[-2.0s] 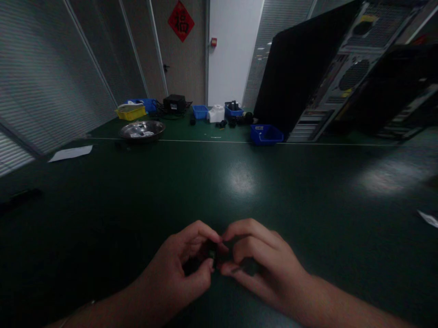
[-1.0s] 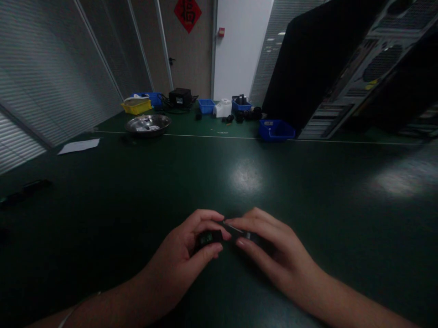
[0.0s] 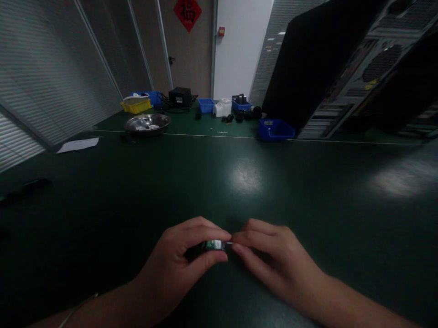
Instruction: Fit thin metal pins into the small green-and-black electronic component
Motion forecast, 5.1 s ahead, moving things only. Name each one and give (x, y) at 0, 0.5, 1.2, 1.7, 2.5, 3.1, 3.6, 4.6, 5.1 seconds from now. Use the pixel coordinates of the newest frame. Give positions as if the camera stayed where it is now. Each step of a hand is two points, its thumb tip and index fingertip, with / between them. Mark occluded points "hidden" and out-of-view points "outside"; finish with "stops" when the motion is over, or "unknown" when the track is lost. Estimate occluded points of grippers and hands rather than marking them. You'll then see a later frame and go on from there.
small green circuit board: (215, 245) (217, 247) (216, 245) (215, 244) (214, 243) (215, 243) (220, 233) (221, 234) (223, 232)
small black plastic housing: (214, 246) (216, 248) (215, 245) (213, 244) (212, 243) (213, 240) (216, 231) (216, 233) (221, 234)
left hand: (225, 255)/(234, 242) (227, 260)/(237, 246) (226, 256)/(234, 243) (222, 252)/(232, 243) (223, 252)/(229, 243) (221, 250)/(218, 217) (219, 241)/(216, 224) (221, 241)/(202, 234) (220, 234)/(231, 223)
right hand: (239, 251)/(230, 255) (240, 253)/(229, 259) (239, 252)/(228, 260) (238, 251)/(230, 260) (238, 255)/(231, 264) (242, 247)/(230, 245) (241, 256)/(224, 254) (243, 258)/(221, 249) (243, 252)/(223, 248)

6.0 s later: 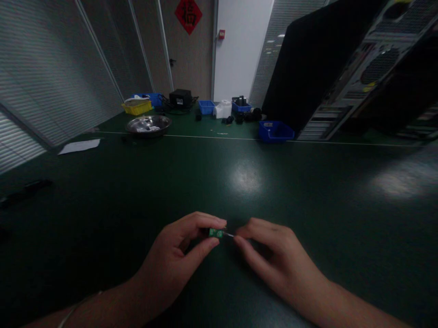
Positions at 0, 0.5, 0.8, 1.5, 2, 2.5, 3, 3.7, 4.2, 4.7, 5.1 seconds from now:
small green circuit board: (216, 233) (216, 237) (216, 240) hidden hidden hidden (233, 255) (235, 252) (238, 252) (238, 254) (231, 255)
small black plastic housing: (214, 233) (214, 238) (215, 240) (218, 245) (222, 287) (219, 272) (211, 224) (216, 227) (230, 253) (230, 255) (226, 250)
small screwdriver with a thin metal shaft: (233, 236) (233, 236) (234, 238) (236, 229) (235, 232) (242, 237) (240, 242) (244, 237) (261, 248) (261, 250) (257, 257)
left hand: (216, 239)/(226, 228) (217, 243)/(228, 236) (217, 244)/(231, 236) (214, 241)/(224, 239) (225, 276)/(246, 283) (228, 290)/(225, 263) (216, 237)/(215, 212) (219, 242)/(220, 218) (234, 276)/(239, 243) (240, 280)/(246, 238) (234, 264)/(246, 248)
right hand: (239, 242)/(234, 253) (237, 242)/(234, 253) (239, 243)/(234, 255) (239, 236)/(235, 248) (239, 237)/(234, 251) (241, 253)/(235, 248) (242, 273)/(236, 256) (239, 270)/(237, 250) (244, 270)/(247, 250) (243, 270)/(244, 252) (240, 280)/(240, 262)

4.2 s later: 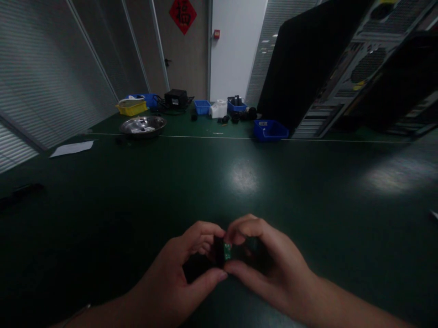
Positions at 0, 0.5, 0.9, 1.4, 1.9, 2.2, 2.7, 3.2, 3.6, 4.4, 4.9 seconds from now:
small green circuit board: (227, 251) (227, 252) (220, 253) (215, 253) (212, 248) (209, 236) (213, 238) (210, 242) (211, 245) (210, 244) (214, 246)
small black plastic housing: (220, 251) (220, 253) (216, 249) (214, 250) (213, 253) (210, 233) (211, 237) (209, 243) (210, 246) (209, 244) (212, 247)
small screwdriver with a thin metal shaft: (250, 245) (250, 247) (245, 254) (242, 252) (237, 240) (233, 236) (228, 236) (226, 239) (228, 241) (227, 242) (228, 245)
left hand: (224, 274)/(229, 242) (229, 278)/(237, 236) (224, 263)/(235, 246) (216, 264)/(231, 244) (216, 257)/(228, 240) (212, 240)/(217, 231) (212, 236)/(224, 229) (209, 249)/(225, 235) (211, 251)/(227, 240) (211, 250)/(226, 240) (214, 253)/(229, 242)
right hand: (233, 268)/(236, 248) (232, 268)/(232, 250) (228, 278)/(227, 260) (234, 269)/(229, 256) (243, 251)/(232, 252) (238, 245)/(227, 249) (234, 243)/(230, 252) (232, 245)/(228, 255) (233, 246)/(231, 258) (232, 246)/(229, 260) (232, 247)/(229, 263)

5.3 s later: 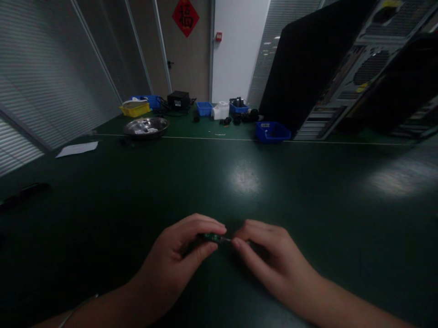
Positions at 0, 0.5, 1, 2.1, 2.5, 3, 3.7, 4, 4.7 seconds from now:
small green circuit board: (212, 237) (213, 233) hidden outside outside (206, 301) outside outside outside
small black plastic housing: (211, 238) (209, 237) (211, 240) outside outside (213, 303) outside outside outside
small screwdriver with a thin metal shaft: (230, 240) (231, 243) (231, 244) (246, 312) outside (234, 295) outside outside outside
left hand: (213, 244)/(227, 236) (216, 253)/(214, 222) (217, 250)/(216, 235) outside/(238, 321) outside (214, 322)/(225, 289) outside outside outside/(227, 320)
right hand: (235, 244)/(234, 257) (236, 247)/(226, 249) (238, 250)/(227, 250) outside outside (241, 316)/(236, 316) outside outside outside

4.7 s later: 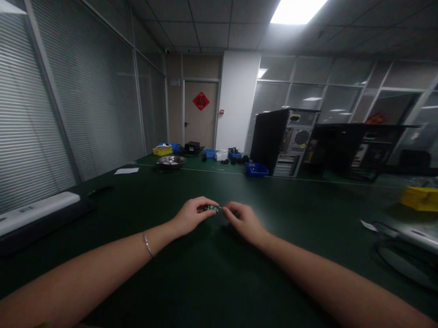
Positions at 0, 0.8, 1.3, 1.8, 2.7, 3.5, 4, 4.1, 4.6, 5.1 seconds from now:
small green circuit board: (213, 208) (213, 211) (216, 216) (216, 219) hidden (225, 233) (224, 219) stops
small black plastic housing: (213, 210) (213, 213) (216, 218) (215, 220) (214, 232) (211, 234) (217, 219) stops
small screwdriver with a thin metal shaft: (222, 209) (223, 212) (222, 215) (222, 218) (222, 218) (231, 227) (233, 218) stops
left hand: (216, 211)/(220, 206) (218, 216)/(219, 208) (217, 214)/(219, 212) (217, 216)/(221, 215) (221, 229)/(218, 230) (215, 250)/(219, 232) (218, 233)/(224, 215) (220, 236)/(225, 218) (223, 236)/(225, 216) (224, 233)/(226, 215)
right hand: (224, 209)/(223, 216) (225, 216)/(227, 223) (225, 219)/(226, 226) (224, 222)/(226, 228) (225, 221)/(224, 227) (231, 244)/(223, 235) (224, 226)/(224, 216) stops

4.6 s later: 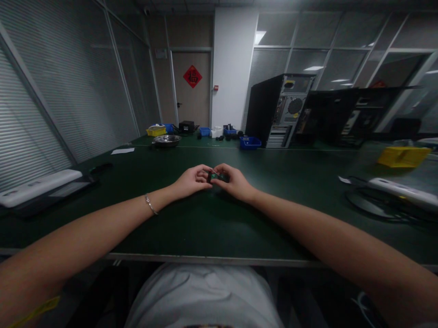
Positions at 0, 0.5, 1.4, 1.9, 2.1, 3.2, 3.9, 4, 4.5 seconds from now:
left hand: (213, 188)/(215, 174) (214, 185)/(215, 173) (213, 183)/(216, 176) (211, 185)/(216, 176) (211, 184)/(216, 175) (212, 186)/(215, 169) (207, 174)/(211, 172) stops

